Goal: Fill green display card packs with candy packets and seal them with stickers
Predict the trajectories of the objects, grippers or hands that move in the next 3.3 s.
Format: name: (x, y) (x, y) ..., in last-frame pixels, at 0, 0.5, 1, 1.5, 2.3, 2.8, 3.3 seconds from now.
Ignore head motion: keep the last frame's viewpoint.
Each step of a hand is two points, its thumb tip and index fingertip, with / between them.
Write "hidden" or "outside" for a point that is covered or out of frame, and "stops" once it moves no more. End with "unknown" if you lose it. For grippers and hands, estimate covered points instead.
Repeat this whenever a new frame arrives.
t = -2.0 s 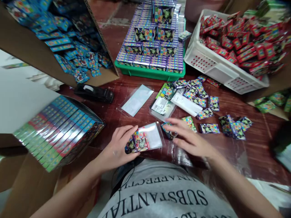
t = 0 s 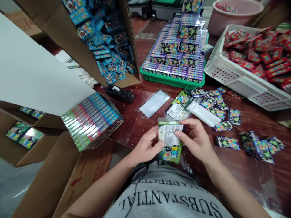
green display card pack in clear sleeve: (170, 142) (169, 149) (168, 150) (168, 150) (167, 153) (172, 146) (169, 155)
left hand: (166, 148)/(170, 131) (162, 136)/(163, 130) (164, 127)/(162, 128) (167, 133)/(166, 132) (167, 130)/(167, 131) (171, 132)/(171, 126) (167, 132)/(168, 132)
right hand: (180, 136)/(182, 126) (180, 138)/(177, 128) (175, 131)/(174, 129) (181, 134)/(176, 135) (151, 129)/(158, 122) (158, 122)/(161, 128) (174, 136)/(177, 132)

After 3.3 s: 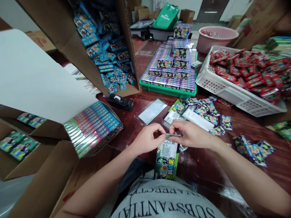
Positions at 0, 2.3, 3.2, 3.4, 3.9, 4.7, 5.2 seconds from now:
green display card pack in clear sleeve: (167, 158) (77, 115) (66, 122) (71, 122) (79, 120) hidden hidden
display box full of candy packs: (93, 128) (93, 128) (93, 128) (93, 128) (93, 128) (95, 131) (98, 132)
left hand: (164, 137)/(166, 136) (93, 115)/(91, 110) (65, 134)/(52, 131) (66, 132)/(52, 130) (66, 123)/(69, 123) (92, 158)/(91, 138) (109, 150)/(98, 134)
right hand: (171, 140)/(173, 136) (88, 105)/(79, 104) (76, 111)/(74, 116) (81, 114)/(80, 118) (89, 119)/(91, 116) (117, 136)/(102, 133) (118, 118)/(114, 107)

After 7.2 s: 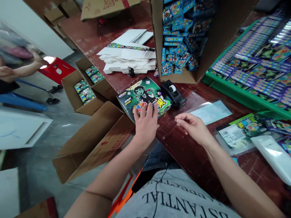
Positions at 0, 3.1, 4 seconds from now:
empty folding display box with white interior: hidden (106, 53) (90, 6)
right hand: (177, 120)/(176, 118) (135, 123)/(133, 115) (132, 120)/(133, 110)

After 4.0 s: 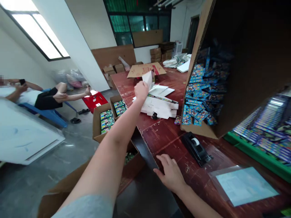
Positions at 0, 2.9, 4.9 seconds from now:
empty folding display box with white interior: (147, 82) (205, 186) (225, 209)
left hand: (145, 84)/(147, 88) (192, 165)/(177, 149) (233, 175)/(257, 199)
right hand: (157, 169)/(159, 157) outside (246, 200)/(255, 179)

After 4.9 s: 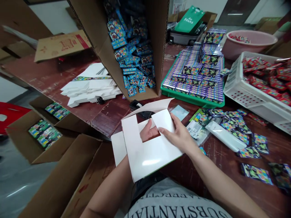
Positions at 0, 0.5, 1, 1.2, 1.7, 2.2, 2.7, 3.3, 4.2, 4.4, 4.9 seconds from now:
empty folding display box with white interior: (148, 143) (149, 142) (148, 140) (144, 147) (143, 145) (126, 165) (120, 147) (122, 146) (121, 156) (111, 156) (103, 132)
left hand: (151, 119)/(169, 125) (133, 133)/(120, 126) (132, 134)/(124, 123) (131, 134)/(129, 128) (122, 157)/(122, 145) (91, 169)/(93, 147) (101, 150)/(104, 144) (98, 148)/(110, 144) (82, 157)/(105, 145) (69, 162)/(95, 145) (90, 168)/(103, 158)
right hand: (161, 129)/(169, 114) (159, 128)/(163, 117) (154, 127)/(157, 108) (149, 137)/(142, 127) (145, 135)/(146, 127) (130, 149)/(138, 132) (132, 148)/(129, 125) (130, 142)/(128, 129) (128, 139)/(128, 130) (122, 144)/(123, 121) (134, 117)/(131, 105)

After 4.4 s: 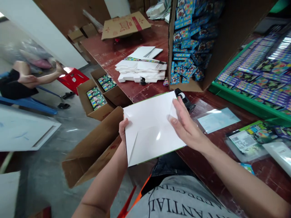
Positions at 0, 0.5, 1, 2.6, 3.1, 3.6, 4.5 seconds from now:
empty folding display box with white interior: (154, 128) (153, 105) (150, 112) (161, 96) stops
handful of blue candy packets: hidden hidden hidden hidden (182, 24) (187, 25) (235, 102)
clear plastic sleeve with pale insert: (217, 121) (217, 121) (217, 121) (217, 121) (217, 121) (217, 121) (207, 148)
left hand: (127, 119)/(142, 114) (135, 130)/(148, 126) (157, 130)/(167, 126) (198, 62)/(199, 47) (183, 39)/(188, 22) (189, 45)/(193, 31) (238, 108)/(232, 106)
right hand: (172, 120)/(176, 100) (192, 99)/(184, 87) (152, 89)/(157, 91) unknown

